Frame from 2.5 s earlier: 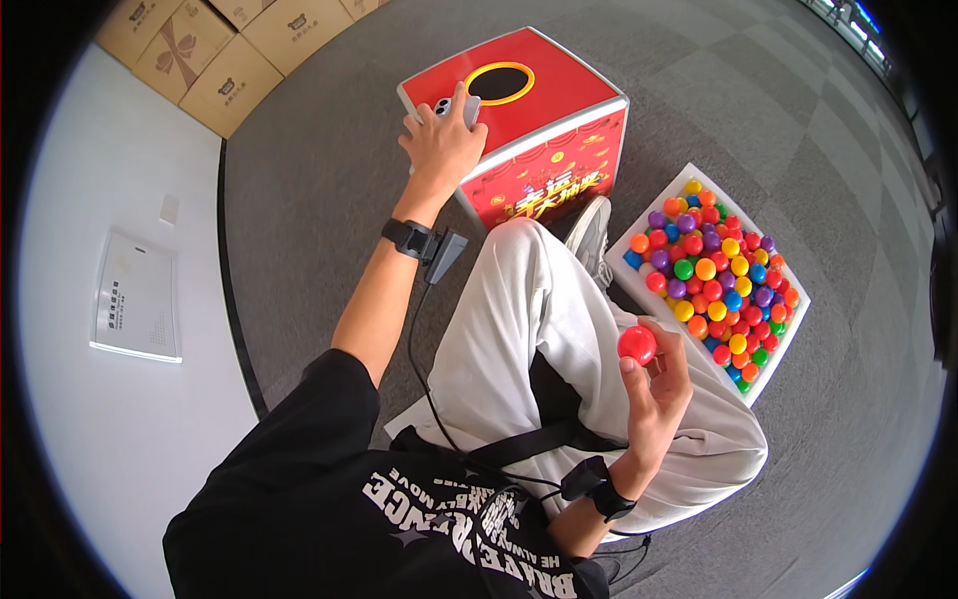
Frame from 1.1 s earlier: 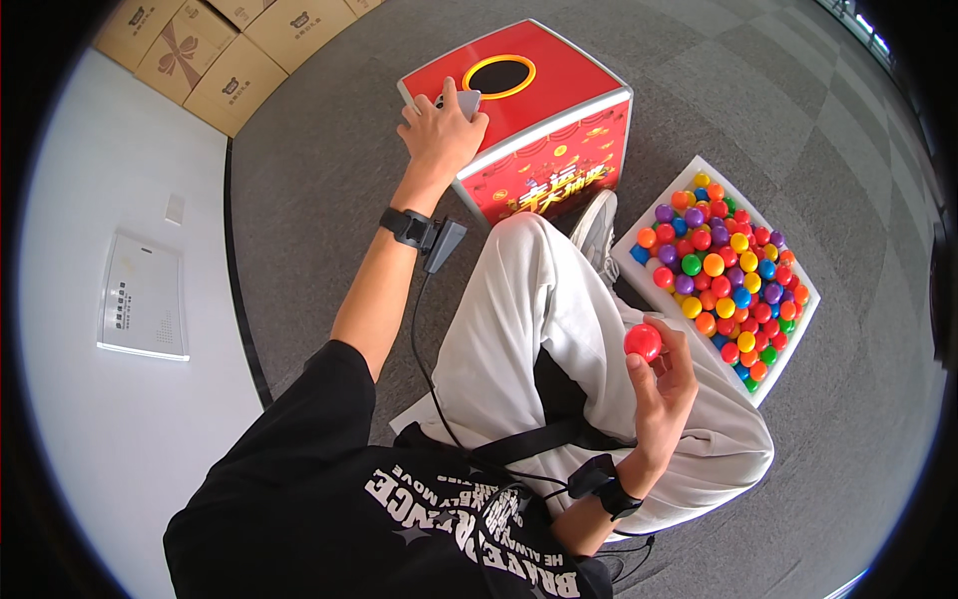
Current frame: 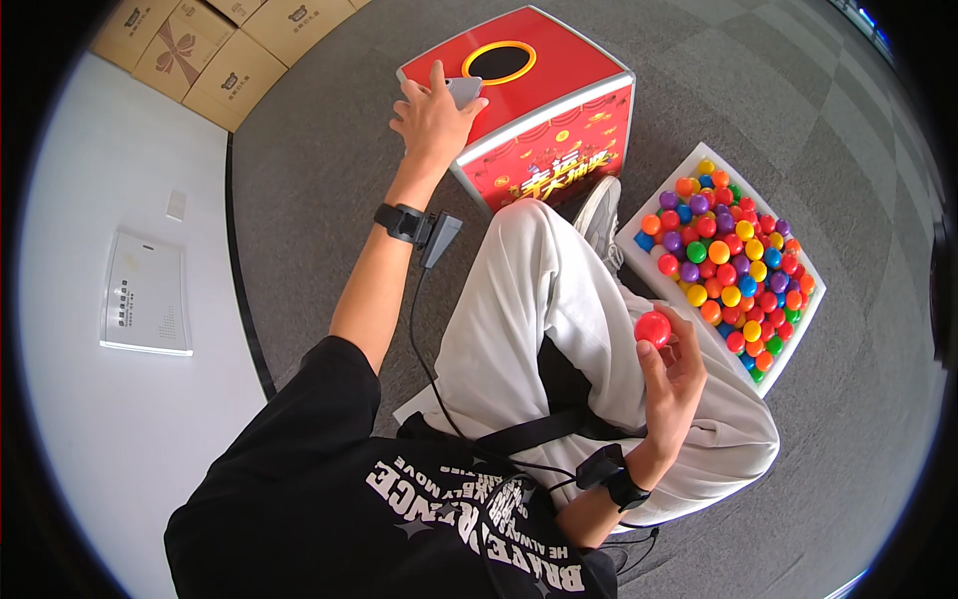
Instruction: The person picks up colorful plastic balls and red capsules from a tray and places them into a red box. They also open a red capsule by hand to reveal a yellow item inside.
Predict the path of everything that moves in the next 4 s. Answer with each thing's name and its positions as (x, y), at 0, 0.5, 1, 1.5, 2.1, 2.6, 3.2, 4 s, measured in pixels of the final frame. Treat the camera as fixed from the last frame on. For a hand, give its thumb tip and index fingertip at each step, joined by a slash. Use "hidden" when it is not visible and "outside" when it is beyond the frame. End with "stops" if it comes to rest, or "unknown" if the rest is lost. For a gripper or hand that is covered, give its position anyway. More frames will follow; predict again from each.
lavender smartphone: (457, 100) (456, 100) (455, 100) (449, 108) (449, 107) (448, 106) (432, 142) (432, 142)
red plastic capsule ball: (653, 329) (653, 330) (652, 330) (653, 329) (650, 329) (648, 327) (637, 338) (575, 361)
left hand: (482, 102)/(436, 65) (481, 105)/(430, 69) (480, 106)/(431, 71) (470, 118)/(423, 82) (469, 118)/(427, 78) (469, 117)/(425, 79) (538, 208)/(539, 178) (542, 342)/(575, 350)
right hand: (642, 340)/(656, 311) (641, 340)/(656, 312) (640, 340)/(655, 312) (640, 341)/(655, 312) (639, 341)/(654, 312) (638, 341)/(653, 311) (605, 348)/(644, 317) (624, 346)/(600, 338)

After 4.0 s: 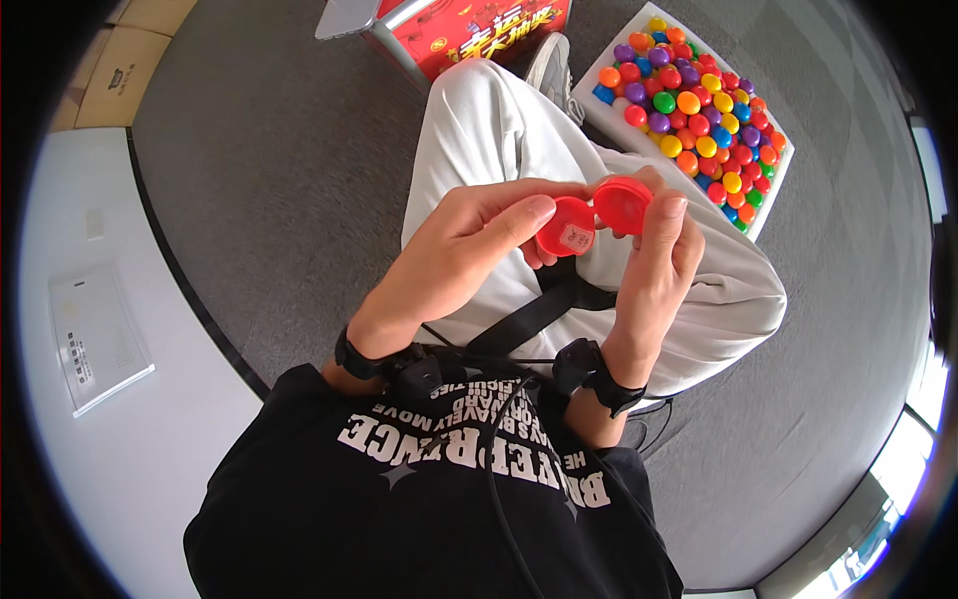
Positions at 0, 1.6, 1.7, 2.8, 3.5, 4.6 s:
red plastic capsule ball: (593, 216) (581, 228) (581, 228) (552, 191) (540, 219) hidden
left hand: (551, 196)/(584, 204) (539, 211)/(570, 207) (542, 214)/(572, 207) (525, 204)/(542, 180) (543, 234)/(539, 190) outside
right hand: (657, 187)/(613, 185) (576, 282)/(580, 240) (572, 277)/(579, 237) (541, 254)/(655, 145) (528, 244)/(555, 190) (665, 242)/(675, 201)

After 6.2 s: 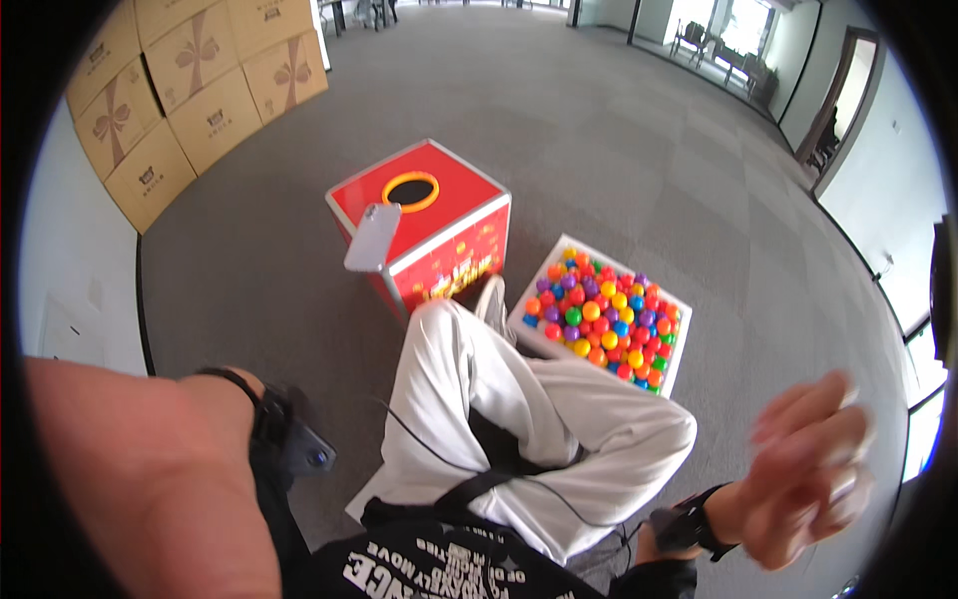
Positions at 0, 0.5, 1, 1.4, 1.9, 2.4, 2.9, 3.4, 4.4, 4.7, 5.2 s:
lavender smartphone: (373, 237) (373, 237) (373, 237) (375, 241) (378, 236) (376, 226) (364, 213) (368, 208) (363, 241) (367, 238) (375, 231)
right hand: (781, 556)/(813, 557) outside (563, 418)/(543, 413) (557, 381)/(543, 379) (542, 405)/(533, 400) (541, 411)/(534, 406) (537, 415)/(532, 408) stops

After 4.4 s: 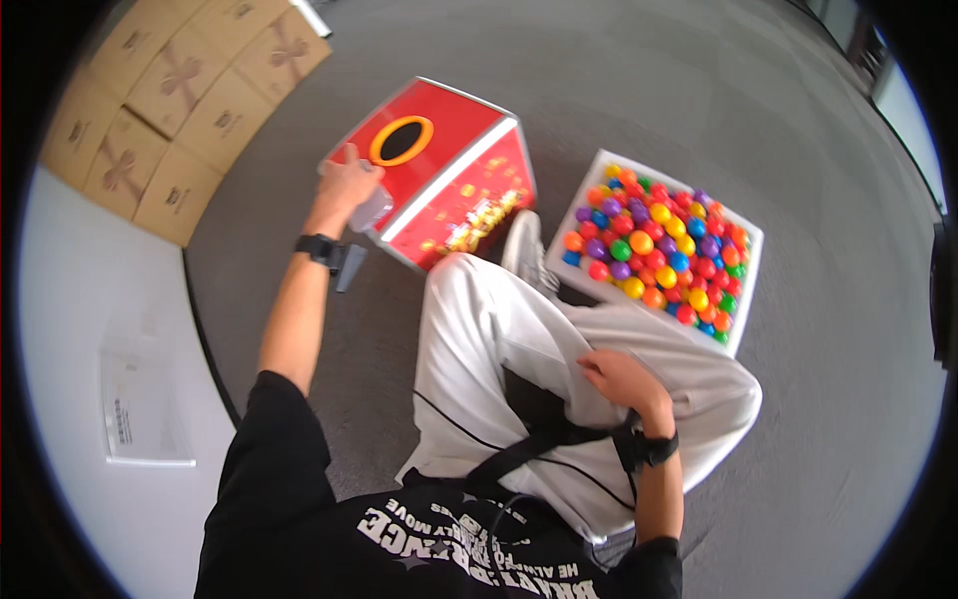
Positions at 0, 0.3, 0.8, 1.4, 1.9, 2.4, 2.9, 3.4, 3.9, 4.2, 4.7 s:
red capsule ball with yellow insert: (599, 271) (599, 271) (604, 273) (611, 275) (611, 320) (591, 372) (576, 395) (572, 362) (590, 354) (579, 333) (578, 323)
left hand: (378, 166)/(347, 144) (417, 149)/(393, 128) (609, 287)/(601, 260) (615, 284)/(604, 266) (621, 352)/(601, 290) (576, 397)/(581, 348) (570, 379)/(577, 365) (567, 381)/(572, 325) (551, 377)/(556, 305) (532, 352)/(538, 293) (536, 339)/(547, 287)
right hand: (587, 373)/(582, 364) (587, 374)/(581, 366) (584, 375)/(577, 368) (590, 376)/(582, 366) (627, 314)/(627, 279) (561, 383)/(591, 322) (538, 408)/(564, 352) (542, 387)/(591, 334) (605, 391)/(635, 315) (606, 356)/(627, 302) (607, 347)/(620, 302)

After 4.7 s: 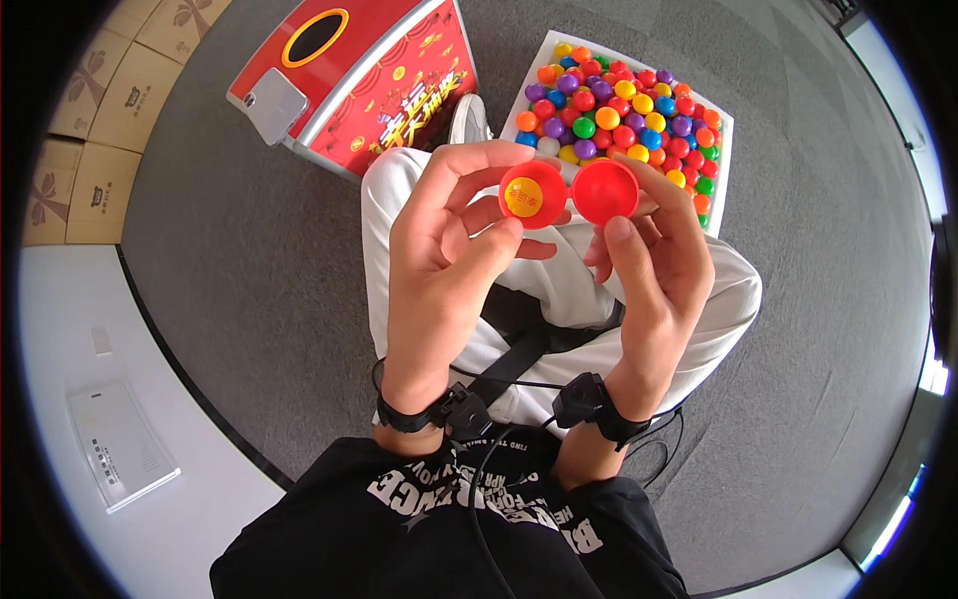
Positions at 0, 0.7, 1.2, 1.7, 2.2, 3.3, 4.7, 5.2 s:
red capsule ball with yellow insert: (569, 193) (536, 192) (518, 208) (541, 215) (420, 151) (507, 186) hidden hidden
left hand: (514, 221)/(519, 150) (504, 197)/(508, 141) (491, 187)/(521, 173) (543, 244)/(551, 178) (402, 134)/(439, 142) (528, 200)/(516, 135) (534, 110)/(519, 93) (545, 109)/(526, 98)
right hand: (609, 224)/(617, 166) (584, 224)/(569, 197) (568, 243)/(571, 210) (581, 250)/(575, 195) (608, 247)/(597, 182) (551, 259)/(554, 193) (652, 216)/(641, 200) (650, 214)/(644, 199)

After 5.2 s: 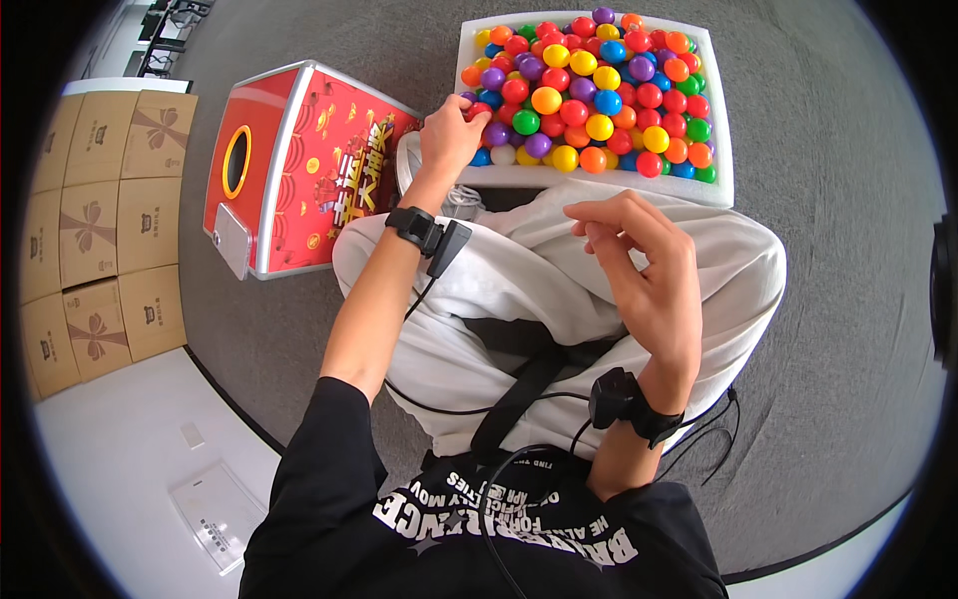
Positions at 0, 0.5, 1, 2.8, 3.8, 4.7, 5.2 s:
red plastic capsule ball: (479, 114) (447, 104) (386, 306) (296, 452) (327, 438) (320, 441) (343, 438)
left hand: (489, 113)/(468, 107) (454, 99)/(443, 98) (430, 301)/(409, 245) (356, 409)/(328, 340) (381, 411)/(342, 356) (346, 409)/(324, 336) (357, 403)/(349, 340)
right hand: (594, 230)/(580, 214) (588, 233)/(575, 220) (505, 285)/(503, 255) (407, 439)/(414, 384) (458, 383)/(430, 383) (452, 398)/(414, 396) (447, 437)/(427, 434)

